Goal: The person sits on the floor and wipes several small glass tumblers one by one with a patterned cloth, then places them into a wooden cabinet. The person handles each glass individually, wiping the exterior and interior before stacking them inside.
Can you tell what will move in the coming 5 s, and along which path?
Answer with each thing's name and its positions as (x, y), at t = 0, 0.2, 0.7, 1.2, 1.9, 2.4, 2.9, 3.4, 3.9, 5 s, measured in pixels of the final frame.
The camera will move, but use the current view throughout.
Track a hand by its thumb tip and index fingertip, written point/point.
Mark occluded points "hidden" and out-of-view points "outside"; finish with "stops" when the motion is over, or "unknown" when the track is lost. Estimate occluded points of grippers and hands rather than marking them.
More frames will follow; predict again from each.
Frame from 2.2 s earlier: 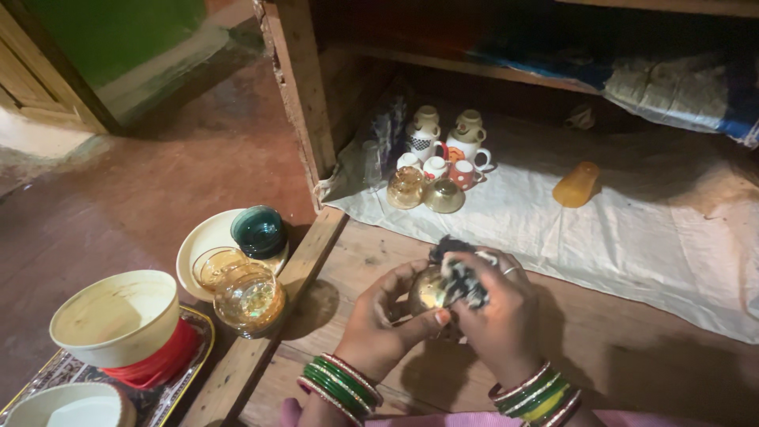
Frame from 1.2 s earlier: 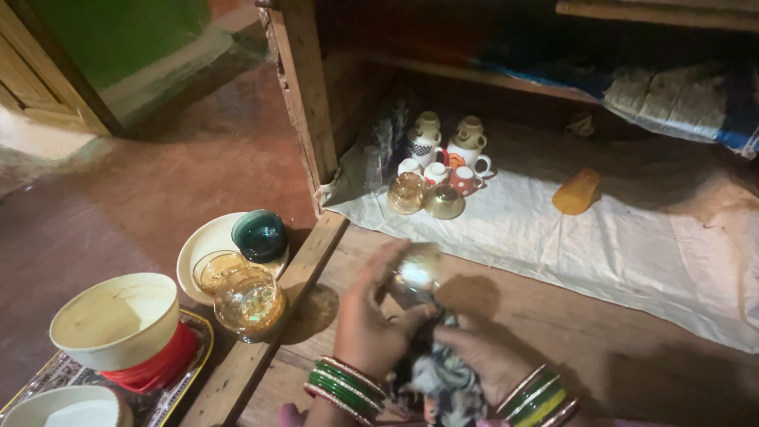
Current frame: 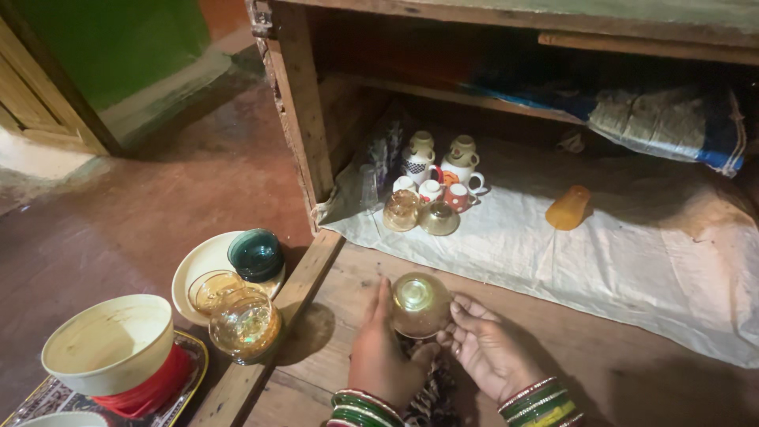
smoky olive glass bowl: (419, 305) (420, 304) (437, 264) (439, 222) stops
amber glass bowl: (243, 320) (243, 320) (243, 320) (243, 320) (243, 320) (243, 320) (243, 320) (243, 320) (243, 320) (259, 310)
left hand: (434, 349)/(379, 275) (428, 335)/(381, 286) (441, 286)/(409, 255) (430, 235)/(418, 213) (438, 236)/(421, 222) (446, 238)/(420, 220) (456, 251)/(420, 225) (439, 265)/(416, 208) (349, 333)/(323, 234) (284, 390)/(248, 321)
right hand: (456, 307)/(450, 298) (457, 306)/(449, 296) (470, 265)/(463, 261) (463, 222)/(458, 216) (458, 216)/(456, 208) (456, 216)/(456, 212) (457, 227)/(457, 212) (441, 232)/(431, 208) (354, 267)/(340, 235) (266, 352)/(256, 329)

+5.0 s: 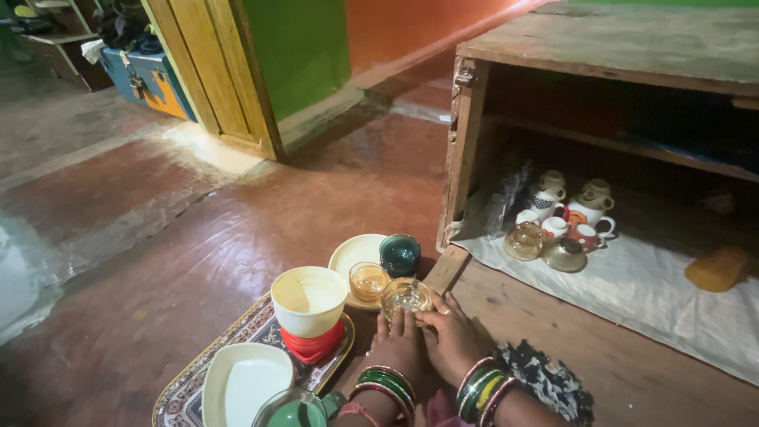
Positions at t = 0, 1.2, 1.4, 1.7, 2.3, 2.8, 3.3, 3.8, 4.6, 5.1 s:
black and white patterned cloth: (543, 377) (543, 377) (543, 377) (516, 411) (545, 354) (579, 382) (569, 379) (566, 373) (578, 404) (551, 398)
amber glass bowl: (406, 299) (514, 322) (503, 331) (505, 333) (521, 341) (553, 331) (547, 328) (537, 322) (547, 359) (541, 346)
left hand: (433, 371)/(404, 305) (525, 352)/(520, 346) (508, 347)/(497, 353) (513, 341)/(498, 347) (524, 350)/(519, 345) (550, 346)/(561, 347) (550, 353)/(559, 350) (535, 339)/(544, 337) (540, 330)/(547, 335) (539, 323)/(544, 325)
right hand: (426, 333)/(415, 312) (553, 344)/(547, 310) (557, 385)/(556, 345) outside/(509, 375) (563, 382)/(555, 332) (610, 344)/(594, 346) (585, 354)/(569, 349) (587, 356)/(575, 344) (586, 372)/(562, 353) (559, 399)/(542, 363)

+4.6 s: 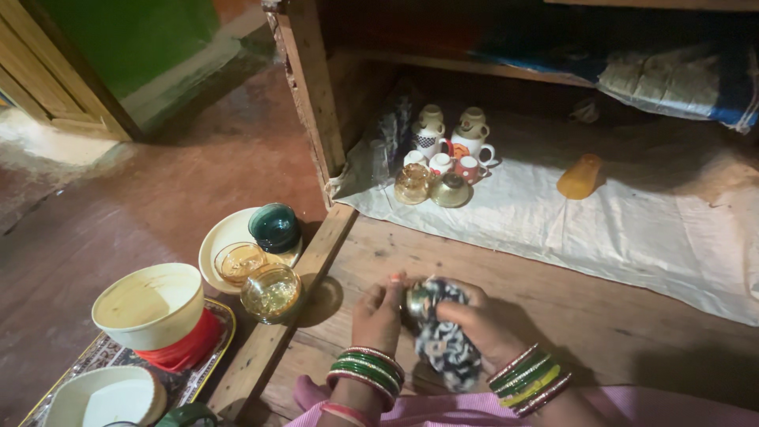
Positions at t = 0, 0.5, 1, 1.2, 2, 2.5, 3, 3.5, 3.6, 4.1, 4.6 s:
black and white patterned cloth: (446, 336) (422, 336) (418, 318) (423, 339) (451, 298) (453, 274) (464, 280) (458, 274) (460, 276) (458, 275) (435, 336)
amber glass bowl: (416, 300) (410, 289) (402, 286) (401, 285) (410, 280) (423, 283) (430, 285) (425, 288) (427, 294) (423, 287) (427, 285)
left hand: (399, 275)/(411, 277) (393, 269)/(402, 269) (406, 274)/(395, 260) (410, 281)/(395, 261) (433, 295)/(413, 252) (439, 309)/(423, 251) (456, 319)/(431, 247) (453, 333)/(429, 251) (453, 332)/(431, 250) (452, 320)/(432, 251) (445, 324)/(431, 248)
right hand: (435, 308)/(419, 293) (414, 340)/(401, 307) (418, 331)/(410, 299) (408, 338)/(402, 310) (430, 289)/(432, 248) (440, 293)/(437, 249) (448, 278)/(447, 247) (445, 288)/(443, 245) (446, 282)/(446, 248) (453, 291)/(450, 249) (433, 286)/(432, 277)

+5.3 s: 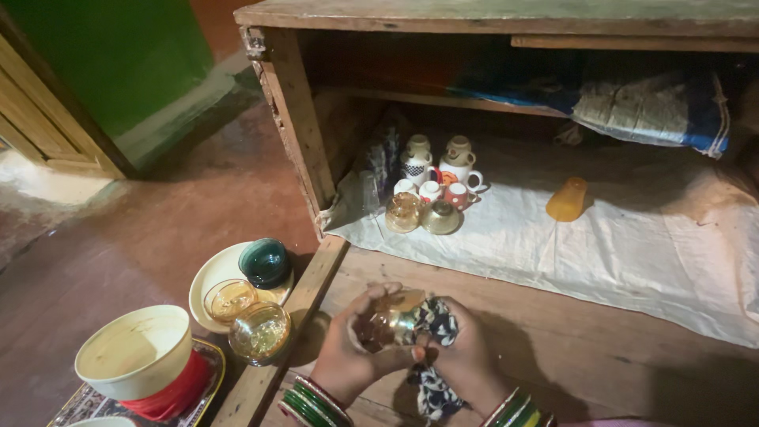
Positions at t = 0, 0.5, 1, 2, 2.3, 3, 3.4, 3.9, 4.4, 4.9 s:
black and white patterned cloth: (436, 344) (438, 338) (406, 361) stops
amber glass bowl: (393, 320) (396, 333) (362, 303) (406, 296) (408, 296) (425, 243) (436, 212) stops
left hand: (417, 358)/(403, 291) (421, 353)/(409, 309) (390, 331)/(359, 266) (414, 333)/(371, 272) (408, 332)/(374, 274) (428, 263)/(405, 222) (433, 231)/(417, 205) (435, 230)/(424, 206) (441, 230)/(427, 207) (445, 235)/(423, 204)
right hand: (413, 335)/(417, 310) (421, 335)/(425, 307) (390, 357)/(398, 310) (444, 305)/(436, 289) (444, 305)/(434, 289) (452, 250)/(451, 241) (457, 224)/(457, 212) (454, 215)/(455, 206) stops

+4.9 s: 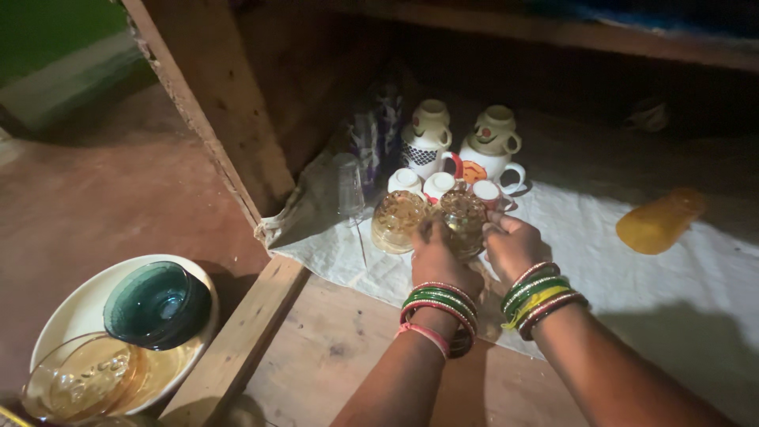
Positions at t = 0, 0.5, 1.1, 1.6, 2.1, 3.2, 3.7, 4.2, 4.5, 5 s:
left hand: (472, 274)/(438, 215) (468, 292)/(453, 218) outside/(338, 274) outside outside outside outside outside outside outside
right hand: (487, 227)/(489, 216) (486, 267)/(474, 223) (415, 387)/(371, 280) outside outside outside outside outside outside outside

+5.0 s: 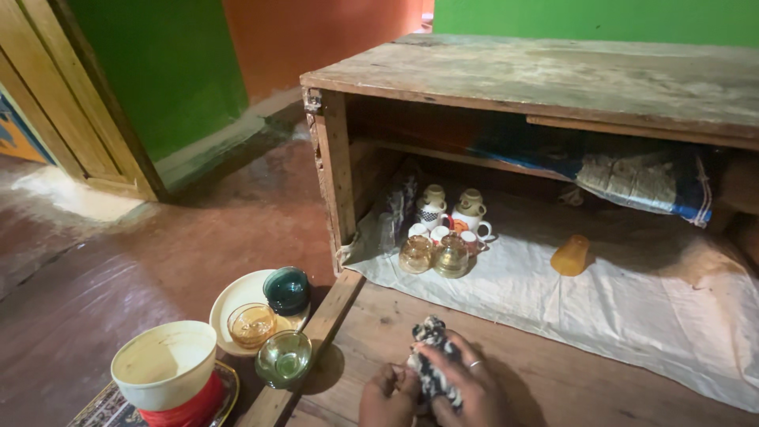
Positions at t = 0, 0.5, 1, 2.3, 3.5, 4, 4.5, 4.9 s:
black and white patterned cloth: (434, 362) (464, 388) (488, 408) (445, 407) (474, 372) (477, 384) (466, 426) (471, 396)
amber glass bowl: (417, 359) (430, 356) (438, 378) (425, 373) (407, 360) (433, 377) (427, 361) (399, 350)
left hand: (414, 372)/(414, 376) (416, 367)/(424, 387) (412, 372)/(430, 380) (437, 368)/(438, 360) (424, 373)/(398, 328) (450, 409)/(438, 345) (450, 391)/(425, 329) (422, 359)/(374, 329)
right hand: (444, 397)/(426, 349) (462, 397)/(468, 346) (487, 381)/(464, 358) outside/(436, 389) (472, 387)/(455, 343) (465, 389)/(446, 341) (468, 398)/(465, 406) (465, 403)/(442, 359)

